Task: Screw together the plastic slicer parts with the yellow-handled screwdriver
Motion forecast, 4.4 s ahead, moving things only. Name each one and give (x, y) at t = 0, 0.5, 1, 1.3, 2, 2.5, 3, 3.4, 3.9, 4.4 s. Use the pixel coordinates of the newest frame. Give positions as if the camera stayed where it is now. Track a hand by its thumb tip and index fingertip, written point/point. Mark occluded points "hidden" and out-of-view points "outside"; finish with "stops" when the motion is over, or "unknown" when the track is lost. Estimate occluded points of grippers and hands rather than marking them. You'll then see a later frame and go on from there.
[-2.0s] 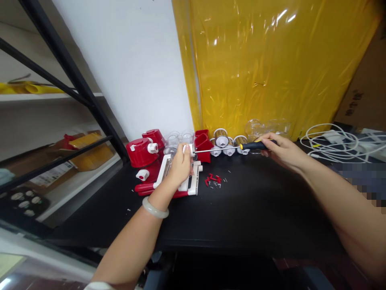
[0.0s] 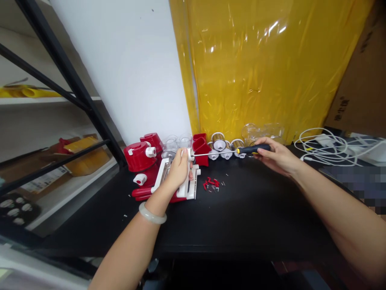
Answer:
yellow and black screwdriver: (239, 151) (251, 153) (253, 152) (250, 150) (243, 148) (241, 152) (243, 153) (237, 151) (235, 151) (242, 166)
white plastic slicer crank: (188, 157) (175, 165) (172, 166) (172, 160) (182, 153) (186, 155) (190, 157) (184, 156) (184, 162) (194, 160)
left hand: (188, 147)/(190, 156) (165, 179)/(169, 154) (161, 176)/(168, 153) (170, 162)/(167, 149) (182, 151)/(183, 148) (187, 149)/(189, 147) (190, 152)/(194, 150) (186, 146)/(188, 149) (186, 147)/(188, 151) (195, 158)/(199, 151)
right hand: (255, 150)/(256, 145) (277, 133)/(269, 142) (283, 137)/(277, 130) (293, 130)/(269, 140) (267, 143)/(259, 141) (264, 135)/(255, 150) (256, 142)/(255, 150) (256, 142)/(252, 146) (254, 147)/(250, 148) (247, 160)/(249, 173)

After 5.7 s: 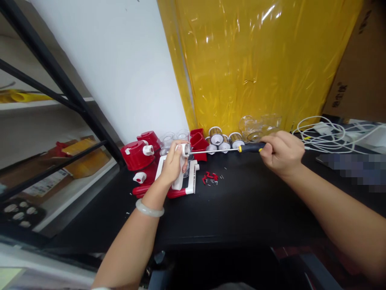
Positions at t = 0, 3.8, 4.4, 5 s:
left hand: (180, 144)/(186, 145) (185, 155)/(188, 141) (179, 153)/(184, 146) (179, 153)/(184, 147)
right hand: (261, 143)/(257, 145) (271, 125)/(260, 130) (248, 131)/(246, 142) (249, 140)/(249, 134)

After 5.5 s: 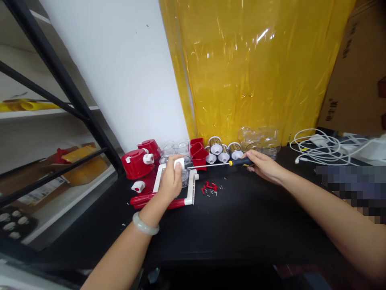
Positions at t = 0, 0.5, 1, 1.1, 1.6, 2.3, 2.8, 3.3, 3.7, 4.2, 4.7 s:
white plastic slicer crank: (180, 165) (179, 165) (178, 164) (178, 164) (179, 164) (180, 164) (179, 164) (178, 165) (178, 165) (167, 178) (167, 181)
right hand: (245, 152)/(244, 159) (247, 157)/(247, 153) (245, 154)/(244, 162) (244, 155)/(243, 160) (247, 156)/(248, 150) (250, 154)/(251, 151) (256, 155)/(254, 143) (251, 151)/(252, 150) (253, 159)/(255, 144) (262, 149)/(250, 151) (252, 159)/(248, 153)

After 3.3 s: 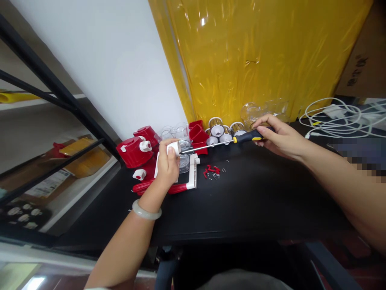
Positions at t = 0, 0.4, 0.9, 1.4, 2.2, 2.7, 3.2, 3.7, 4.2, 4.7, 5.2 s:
yellow and black screwdriver: (235, 139) (236, 138) (238, 145) (237, 143) (242, 143) (239, 144) (238, 144) (243, 146) (241, 142) stops
white plastic slicer crank: (174, 150) (173, 149) (160, 165) (160, 167) (165, 167) (163, 166) (161, 165) (166, 168) (165, 166) (167, 165) (164, 164)
left hand: (172, 148)/(179, 143) (169, 148)/(176, 142) (159, 175)/(160, 159) (162, 177)/(158, 164) (169, 178)/(164, 164) (166, 175)/(164, 163) (165, 173)/(161, 161) (171, 175)/(166, 164) (168, 173)/(164, 161) (173, 175)/(167, 161) (168, 172)/(166, 159)
right hand: (255, 127)/(256, 127) (257, 137)/(260, 119) (270, 123)/(254, 128) (257, 136)/(252, 130) (265, 141)/(265, 118) (259, 131)/(257, 135) (259, 142)/(262, 132) (271, 122)/(256, 135) (262, 133)/(259, 128) (279, 126)/(262, 125) (263, 133)/(261, 125)

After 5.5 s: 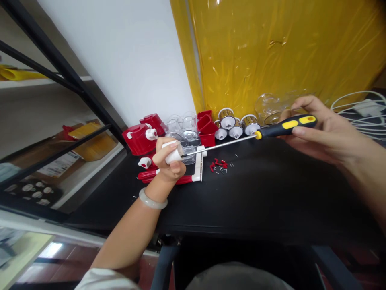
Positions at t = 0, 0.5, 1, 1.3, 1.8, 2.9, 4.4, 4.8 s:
yellow and black screwdriver: (259, 135) (258, 135) (255, 134) (254, 138) (255, 135) (245, 136) (249, 135) (247, 139)
white plastic slicer crank: (173, 153) (175, 154) (174, 152) (175, 153) (176, 153) (176, 142) stops
left hand: (177, 164)/(174, 148) (179, 164)/(176, 149) (177, 163)/(175, 146) (180, 163)/(176, 147) (179, 163)/(177, 146) (176, 143)/(177, 130) (181, 144)/(184, 132) (178, 144)/(181, 132)
right hand: (293, 132)/(291, 110) (291, 121)/(293, 110) (288, 133)/(289, 112) (290, 110)/(270, 125) (285, 131)/(287, 109) (268, 136)/(266, 124) (274, 127)/(274, 117) (272, 119)/(261, 134)

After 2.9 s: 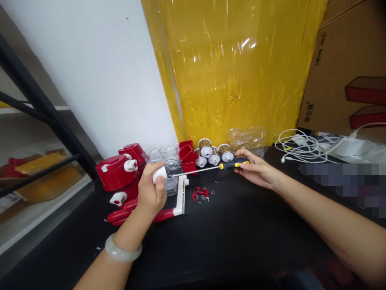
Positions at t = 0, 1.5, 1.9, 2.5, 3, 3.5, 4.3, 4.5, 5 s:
white plastic slicer crank: (160, 175) (165, 176) (162, 175) (162, 175) (163, 173) (165, 175) (166, 178) (163, 180) (165, 187)
left hand: (160, 177)/(161, 163) (165, 177)/(168, 165) (162, 177)/(165, 164) (162, 178)/(165, 165) (163, 176)/(165, 163) (165, 176)/(168, 165) (165, 181)/(169, 167) (163, 185)/(166, 169) (164, 192)/(168, 175)
right hand: (239, 166)/(237, 156) (242, 159)/(242, 150) (240, 153)/(235, 163) (241, 153)/(234, 161) (238, 165)/(240, 152) (239, 154)/(238, 156) (241, 158)/(241, 154) (244, 159)/(241, 156) (241, 156)/(238, 159)

